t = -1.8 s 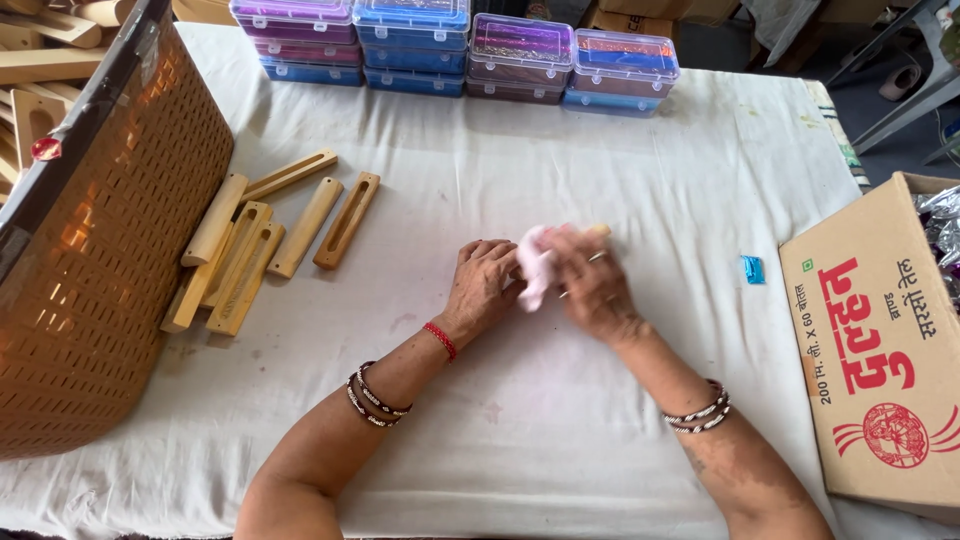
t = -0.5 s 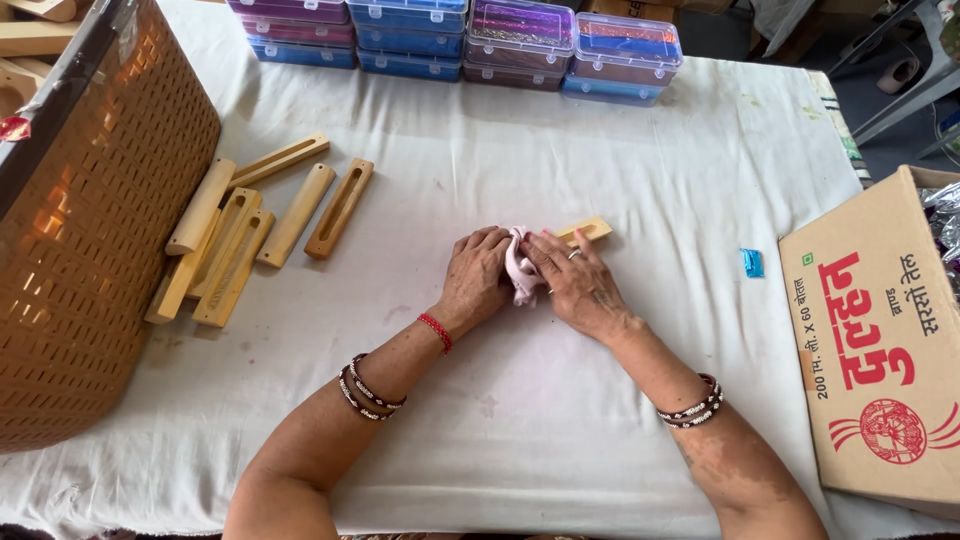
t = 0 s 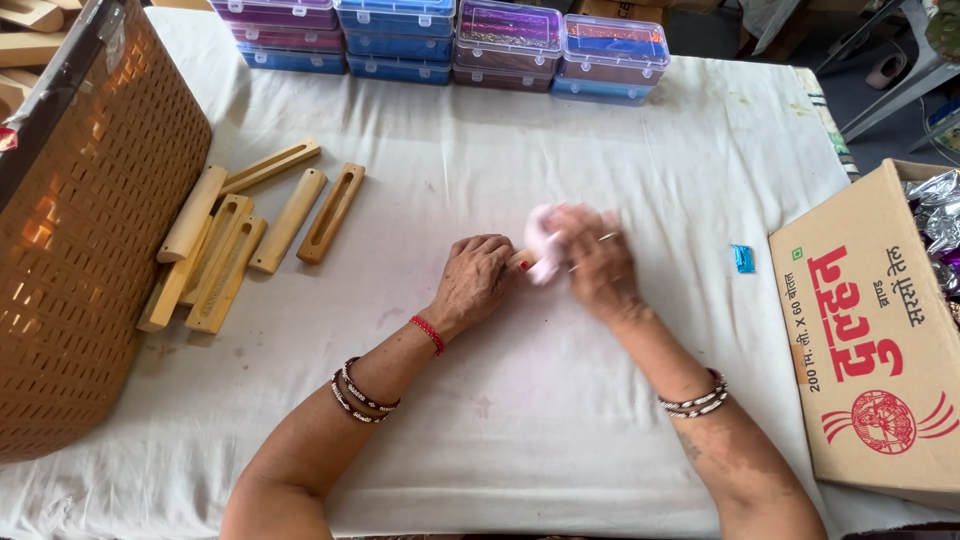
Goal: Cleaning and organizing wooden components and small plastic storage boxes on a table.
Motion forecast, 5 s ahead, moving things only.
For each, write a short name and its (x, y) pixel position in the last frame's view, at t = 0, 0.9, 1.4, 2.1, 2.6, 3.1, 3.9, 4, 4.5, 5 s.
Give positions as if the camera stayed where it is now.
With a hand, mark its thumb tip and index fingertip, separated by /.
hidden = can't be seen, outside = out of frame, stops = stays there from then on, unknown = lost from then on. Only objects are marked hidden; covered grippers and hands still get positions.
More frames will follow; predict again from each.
pale pink cloth: (546, 243) (553, 243) (522, 257) (564, 227) (588, 224) (586, 223) (601, 218) (573, 227) (591, 228) (561, 242)
light wooden slotted holder: (528, 258) (538, 252) (556, 240) (549, 245) (555, 254) (562, 250) (545, 248) (545, 254) stops
left hand: (519, 264)/(512, 256) (517, 280)/(513, 255) (523, 284)/(514, 251) (522, 282)/(531, 247) (519, 284)/(535, 249) (540, 289)/(555, 262) (518, 275)/(518, 252) (517, 279)/(521, 253) (517, 276)/(511, 262) (516, 277)/(511, 261)
right hand: (560, 245)/(563, 213) (574, 242)/(554, 220) (546, 265)/(520, 236) (586, 235)/(579, 206) (610, 241)/(603, 208) (597, 241)/(600, 213) (623, 233)/(615, 218) (584, 231)/(584, 210) (616, 238)/(603, 215) (590, 242)/(576, 225)

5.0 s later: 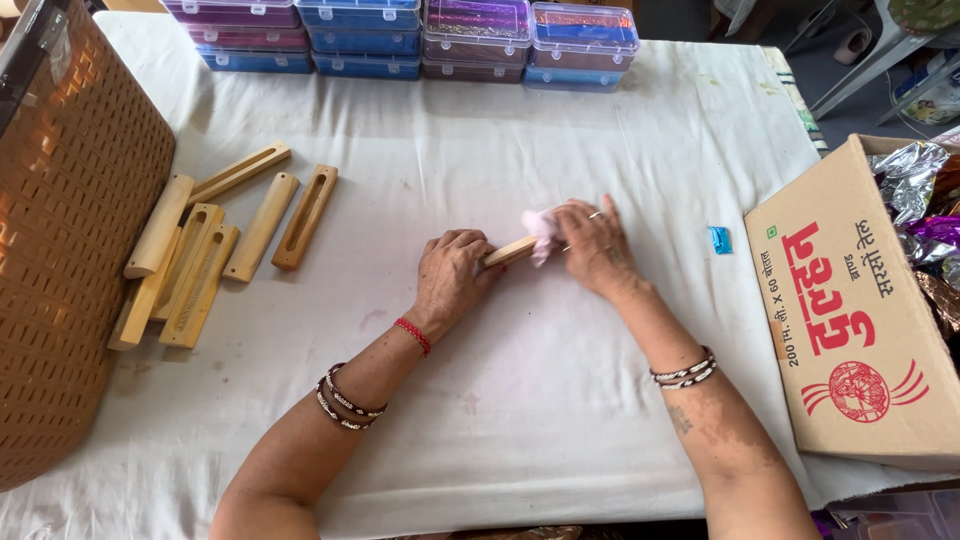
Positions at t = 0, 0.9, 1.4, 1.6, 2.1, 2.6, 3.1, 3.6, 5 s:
pale pink cloth: (542, 234) (552, 227) (563, 228) (547, 235) (550, 227) (492, 263) (515, 240) (578, 210) (547, 229)
light wooden slotted holder: (522, 247) (522, 249) (519, 244) (504, 239) (534, 266) (533, 256) (502, 256) (529, 239) (525, 246)
left hand: (498, 272)/(492, 256) (499, 273)/(494, 258) (498, 267)/(492, 254) (495, 243)/(480, 230) (513, 276)/(509, 259) (496, 280)/(486, 237) (494, 262)/(497, 249) (499, 258)/(495, 251) (501, 274)/(489, 248)
right hand: (570, 232)/(555, 216) (577, 229)/(568, 209) (589, 235)/(571, 211) (576, 245)/(559, 220) (551, 251)/(563, 221) (529, 269)/(494, 245) (527, 246)/(527, 225) (602, 219)/(595, 204) (565, 232)/(548, 204)

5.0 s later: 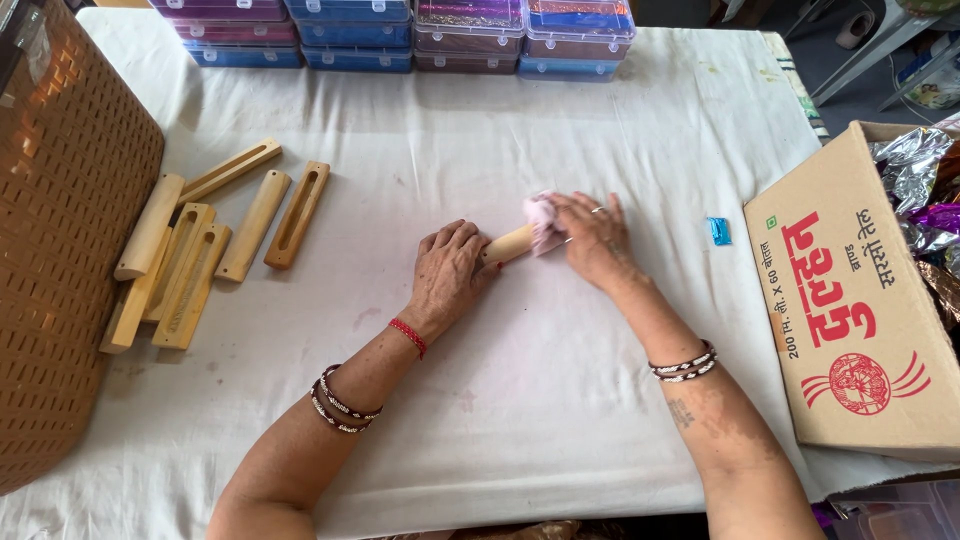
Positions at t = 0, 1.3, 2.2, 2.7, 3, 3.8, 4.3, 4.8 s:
pale pink cloth: (543, 224) (545, 224) (553, 217) (565, 210) (512, 232) (500, 249) (533, 218) (597, 183)
light wooden slotted holder: (521, 241) (519, 234) (526, 246) (529, 241) (502, 251) (522, 239) (514, 240) (523, 229)
left hand: (497, 270)/(484, 244) (491, 248)/(484, 244) (506, 273)/(495, 249) (501, 272)/(490, 247) (491, 268)/(492, 249) (484, 262)/(491, 212) (496, 268)/(500, 241) (489, 253)/(485, 241)
right hand: (561, 226)/(544, 198) (578, 231)/(554, 204) (581, 223)/(574, 201) (591, 226)/(578, 198) (537, 227)/(530, 208) (528, 253)/(508, 223) (572, 224)/(560, 201) (606, 199)/(605, 179)

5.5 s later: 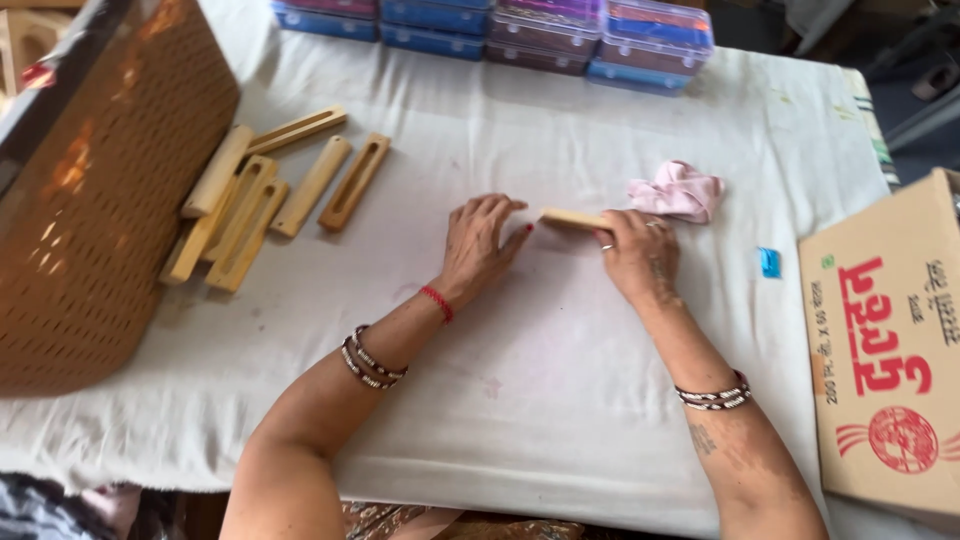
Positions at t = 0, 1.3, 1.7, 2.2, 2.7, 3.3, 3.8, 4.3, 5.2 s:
pale pink cloth: (677, 192) (677, 192) (737, 194) (604, 226) (648, 216) (608, 225) (556, 238) (555, 235) (567, 235)
light wooden slotted holder: (582, 220) (611, 205) (707, 187) (714, 217) stops
darker wooden slotted holder: (354, 183) (515, 247) (512, 246) (501, 198) (580, 249) (575, 246) (548, 258) (587, 245) (562, 249)
left hand: (527, 230)/(522, 210) (536, 266)/(550, 248) (531, 262)/(541, 245) (479, 223)/(467, 203) (549, 287)/(546, 252) (538, 267)/(532, 246) (541, 271)/(545, 238) (549, 252)/(538, 221) (541, 268)/(546, 245)
right hand: (595, 234)/(603, 216) (628, 232)/(637, 209) (713, 219)/(727, 200) (602, 239)/(609, 214) (654, 217)/(663, 189) (611, 247)/(615, 220) (557, 259)/(558, 236) (580, 240)/(579, 213) (578, 244)/(565, 227)

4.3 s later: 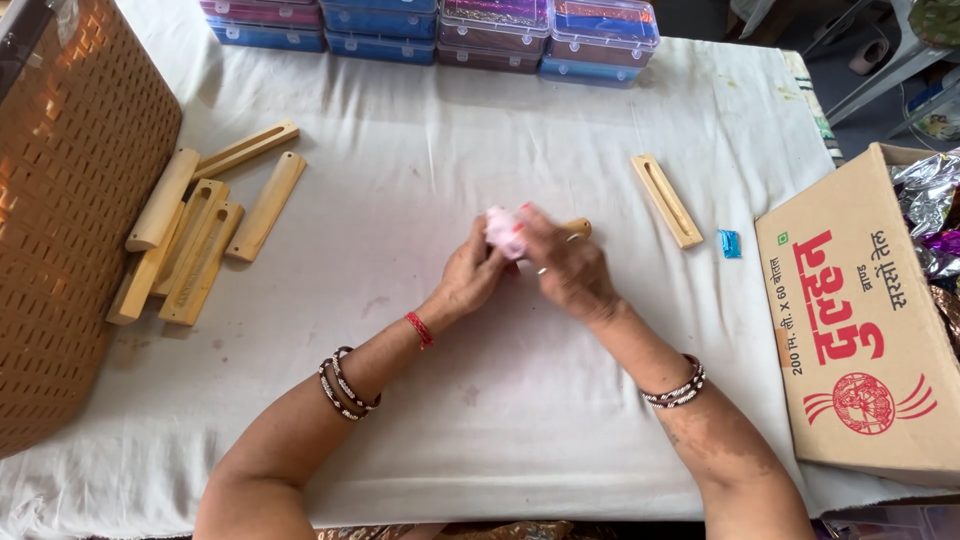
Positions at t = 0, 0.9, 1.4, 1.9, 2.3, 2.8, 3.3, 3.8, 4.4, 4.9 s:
pale pink cloth: (506, 233) (522, 230) (510, 233) (565, 208) (564, 210) (514, 230) (546, 211) (585, 203) (582, 208) (537, 225)
darker wooden slotted holder: (549, 239) (525, 244) (546, 234) (542, 237) (541, 236) (548, 233) (540, 236) (545, 228) (543, 229) (539, 243)
left hand: (512, 249)/(499, 219) (506, 265)/(509, 242) (505, 269)/(505, 243) (503, 269)/(502, 240) (506, 269)/(504, 240) (505, 267)/(507, 232) (505, 267)/(502, 235) (507, 258)/(498, 238) (507, 254)/(498, 239) (496, 244)/(490, 246)
right hand: (541, 234)/(537, 208) (541, 238)/(526, 222) (529, 241)/(532, 220) (589, 223)/(585, 196) (583, 223)/(571, 206) (542, 240)/(512, 219) (559, 227)/(546, 210) (602, 219)/(585, 196) (603, 225)/(586, 196) (563, 236)/(538, 212)

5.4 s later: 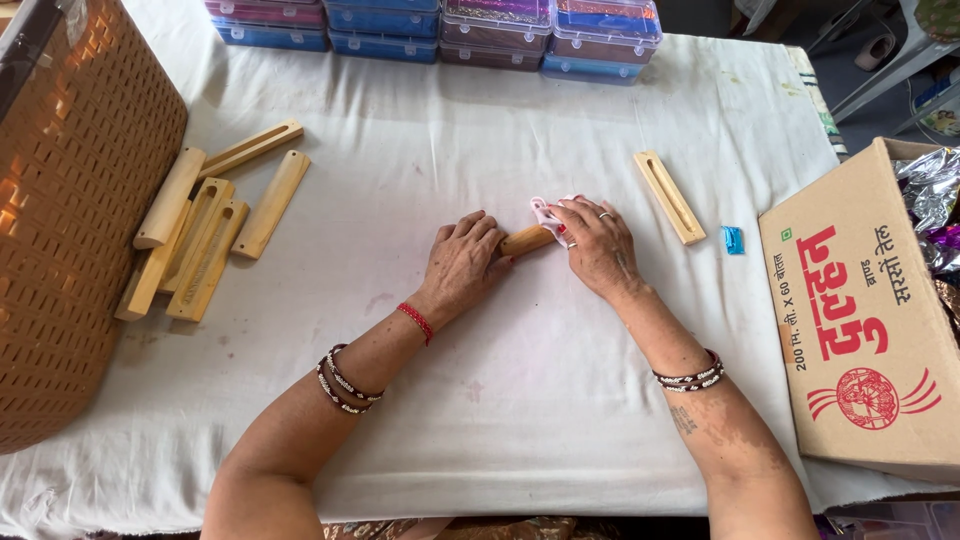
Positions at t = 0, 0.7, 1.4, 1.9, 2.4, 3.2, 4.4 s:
pale pink cloth: (550, 218) (585, 202) (558, 208) (590, 202) (562, 215) (599, 205) (578, 218)
left hand: (508, 267)/(502, 241) (507, 245)/(498, 246) (497, 242)/(500, 224) (502, 246)/(503, 231) stops
right hand: (570, 233)/(553, 207) (598, 211)/(590, 186) (570, 219)/(568, 195) (608, 214)/(605, 193) (589, 222)/(577, 200) (608, 216)/(608, 198) (597, 215)/(589, 193)

